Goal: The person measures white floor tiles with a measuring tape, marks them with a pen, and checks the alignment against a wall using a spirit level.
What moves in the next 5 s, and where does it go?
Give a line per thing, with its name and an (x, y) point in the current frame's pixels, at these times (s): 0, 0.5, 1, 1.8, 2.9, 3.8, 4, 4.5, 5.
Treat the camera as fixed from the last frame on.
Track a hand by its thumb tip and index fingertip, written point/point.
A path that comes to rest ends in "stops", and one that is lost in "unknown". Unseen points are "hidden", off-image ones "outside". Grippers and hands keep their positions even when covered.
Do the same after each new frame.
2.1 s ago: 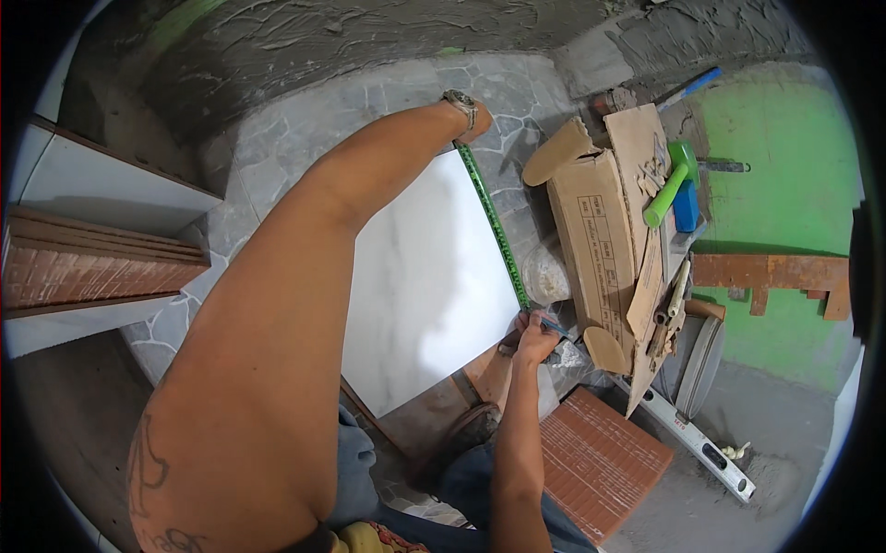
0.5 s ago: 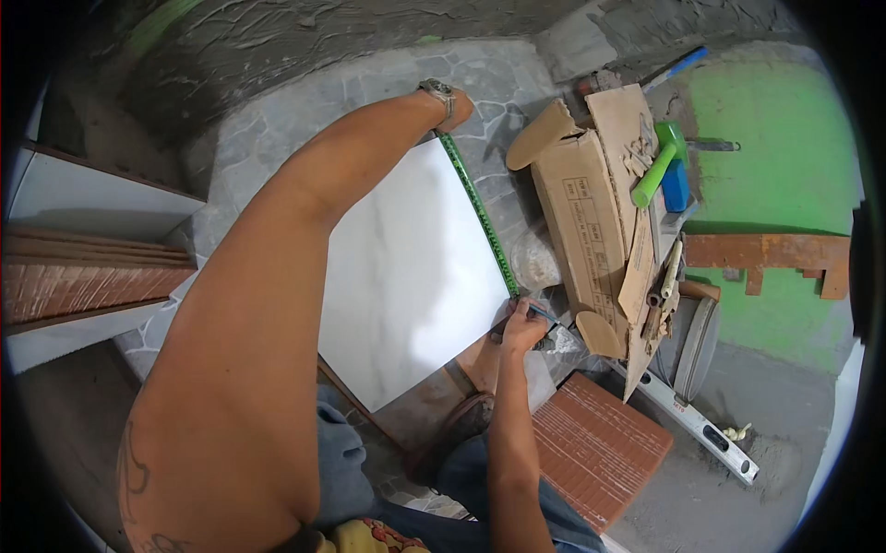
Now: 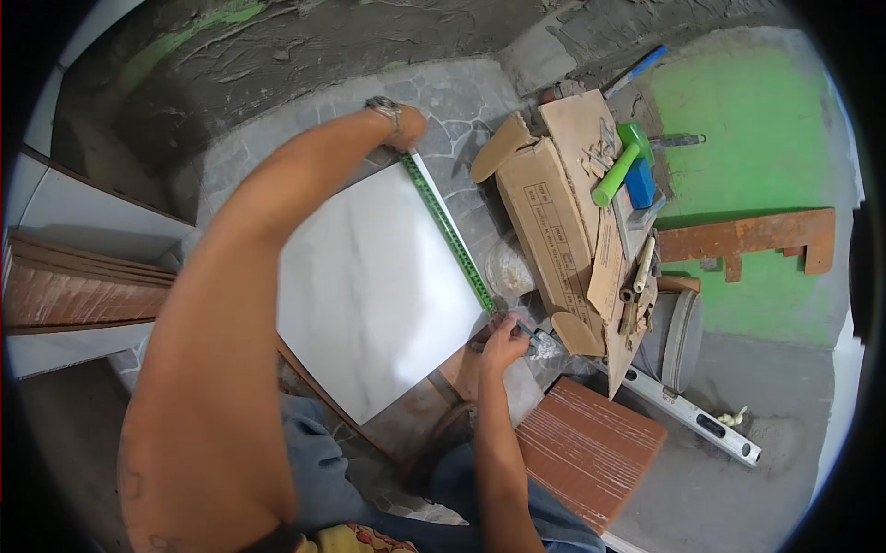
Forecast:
green measuring tape: (446, 224) (343, 270) (172, 40) (81, 64) (86, 107) (96, 104) stops
blue pen: (523, 329) (432, 285) (297, 150) hidden (397, 425) stops
left hand: (394, 143)/(396, 140) (280, 188)/(289, 186) unknown
right hand: (509, 312)/(506, 310) (418, 273)/(417, 264) (242, 167)/(241, 161) (344, 324)/(354, 293) (376, 434)/(376, 455) stops

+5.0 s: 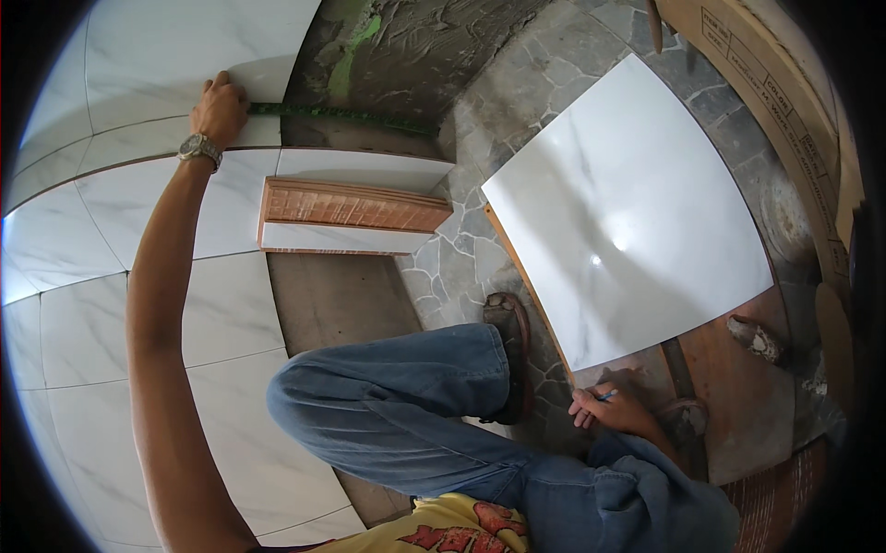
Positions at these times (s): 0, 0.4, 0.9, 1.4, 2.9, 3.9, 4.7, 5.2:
green measuring tape: (325, 115) (326, 110) (324, 112) (330, 113) (546, 249) (547, 255) (549, 255) (559, 249)
blue pen: (604, 397) (609, 396) (606, 394) (611, 398) (609, 347) (602, 350) (606, 351) (622, 371)
left hand: (242, 103)/(240, 101) (244, 102)/(243, 101) (241, 111)/(241, 103) (245, 106)/(247, 100) (493, 172)/(503, 168) (493, 173)/(508, 172) (495, 174)/(507, 171) (497, 170)/(501, 167)
right hand: (576, 394)/(574, 415) (578, 395)/(576, 415) (577, 393)/(574, 412) (580, 396)/(577, 415) (593, 353)/(604, 350) (588, 355)/(601, 353) (592, 353)/(604, 351) (605, 356)/(608, 358)

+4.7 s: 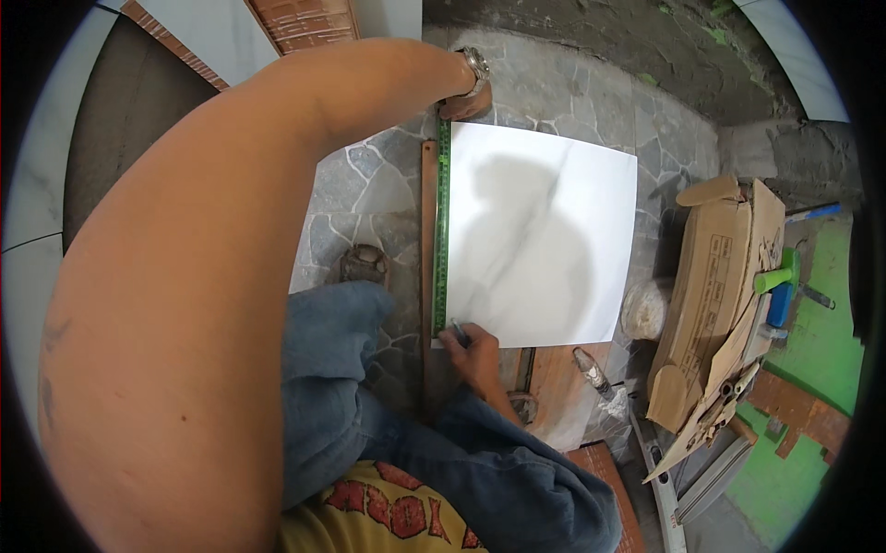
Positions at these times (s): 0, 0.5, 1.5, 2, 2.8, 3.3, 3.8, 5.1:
green measuring tape: (443, 221) (440, 216) (438, 221) (439, 224) (432, 224) (496, 145) (553, 115) (567, 87)
blue pen: (460, 333) (498, 363) (457, 371) (458, 371) (455, 367) (506, 384) (535, 396) hidden
left hand: (435, 110)/(442, 114) (439, 108)/(442, 107) (442, 120)/(443, 119) (443, 119)/(443, 120) (454, 115)/(454, 116) (464, 117)/(464, 121) (550, 133)/(547, 120) (520, 143)/(527, 127)
right hand: (448, 332)/(453, 332) (487, 345)/(478, 346) (446, 362)/(446, 351) (449, 358)/(446, 351) (445, 359)/(445, 354) (496, 369)/(488, 367) (530, 378)/(522, 369) unknown

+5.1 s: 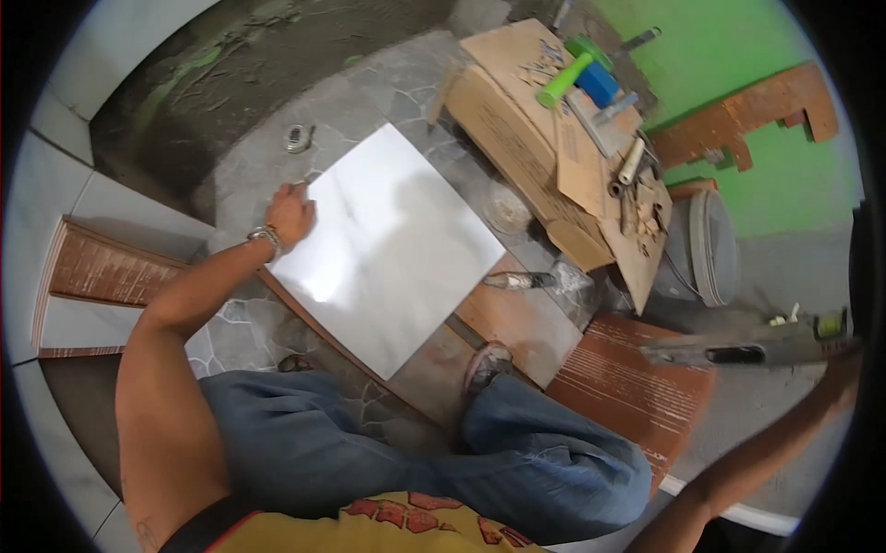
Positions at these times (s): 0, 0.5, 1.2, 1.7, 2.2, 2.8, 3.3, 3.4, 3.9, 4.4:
blue pen: hidden (705, 221) (593, 170) hidden hidden hidden hidden hidden hidden hidden
silver spirit level: (810, 335) (649, 246) (543, 190) (485, 162) (269, 158) (242, 153) (241, 154) (237, 170) (398, 341) (407, 340)
small worn trowel: (518, 281) (518, 281) (518, 281) (518, 281) (507, 293) (539, 333) stops
left hand: (309, 203)/(305, 187) (323, 172)/(332, 163) (342, 161)/(339, 159) (497, 241)/(480, 160) (328, 182)/(311, 154) (302, 175)/(286, 155) (297, 169)/(278, 160) (302, 193)/(281, 180) (388, 371)/(383, 342) (395, 365)/(395, 346)

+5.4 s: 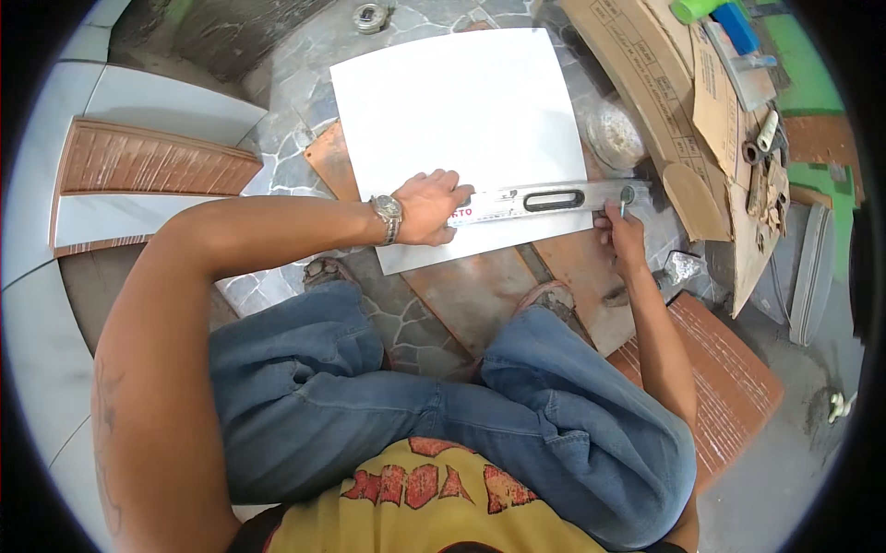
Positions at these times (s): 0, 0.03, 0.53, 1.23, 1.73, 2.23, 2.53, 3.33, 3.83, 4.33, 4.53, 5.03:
blue pen: (622, 209) (622, 209) (469, 225) (574, 134) (602, 148) (608, 202) (613, 230) (605, 228) (598, 234) (604, 238) stops
silver spirit level: (464, 207) (462, 209) (454, 210) (454, 211) (454, 211) (449, 232) (452, 260) stops
left hand: (449, 228)/(469, 189) (449, 229)/(469, 189) (396, 200)/(400, 158) (355, 150)/(349, 137) (351, 167)/(352, 141) (359, 269)/(361, 230) (359, 294)/(367, 263) (364, 279)/(358, 278) (366, 273)/(366, 271) (368, 284)/(367, 271) stops
right hand: (608, 203)/(602, 218) (609, 203)/(602, 218) (468, 228)/(456, 222) (574, 141)/(565, 128) (592, 153)/(586, 141) (601, 225)/(598, 189) (610, 248)/(604, 215) (598, 241)/(595, 224) (596, 253)/(590, 217) stops

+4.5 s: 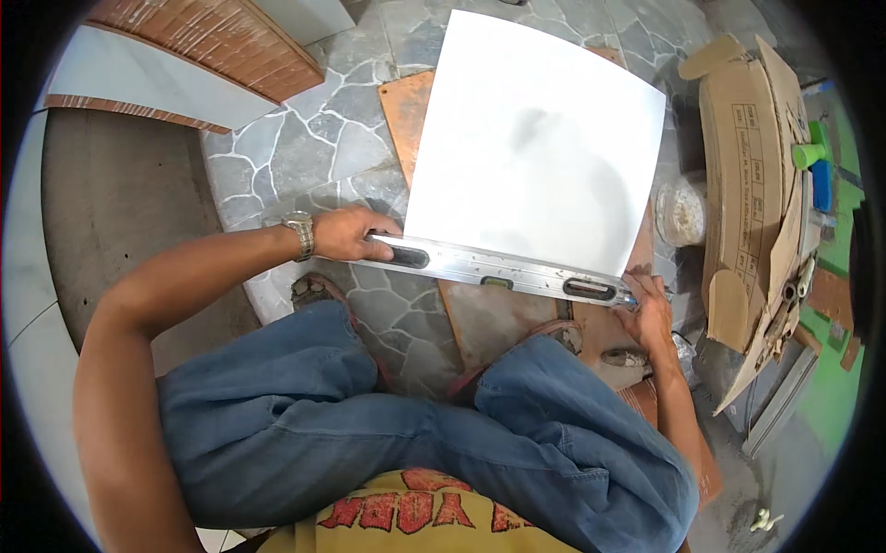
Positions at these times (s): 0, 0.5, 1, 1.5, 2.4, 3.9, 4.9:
blue pen: (629, 299) (629, 303) (627, 305) (622, 299) (625, 301) (421, 233) (634, 280)
silver spirit level: (491, 270) (490, 271) (489, 272) (490, 271) (491, 270) (452, 263) (493, 271)
right hand: (620, 314)/(627, 278) (619, 315)/(626, 278) (620, 316)/(627, 279) (619, 316)/(627, 282) (619, 313)/(625, 278) (459, 244)/(450, 244) (661, 292)/(645, 284)

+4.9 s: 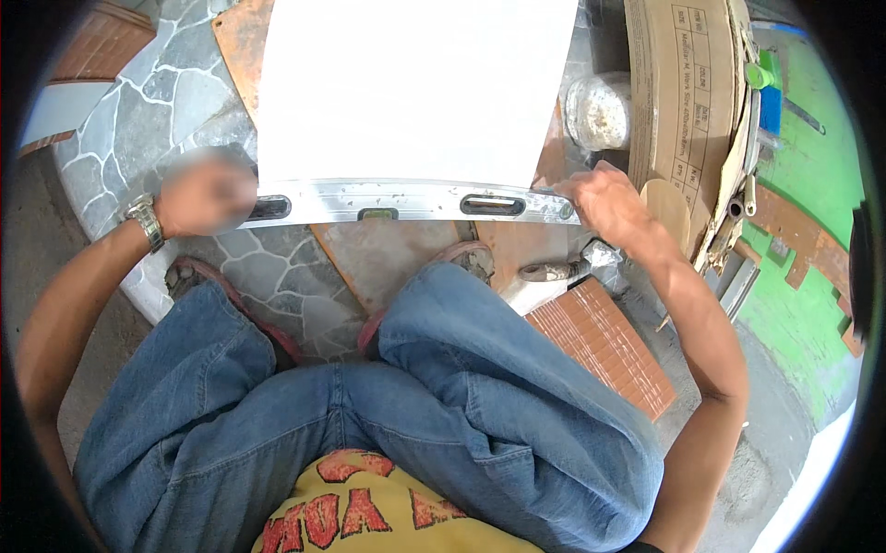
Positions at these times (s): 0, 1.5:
blue pen: (548, 191) (276, 180)
silver spirit level: (378, 200) (322, 203)
right hand: (582, 203)/(562, 194) (321, 180)/(311, 181)

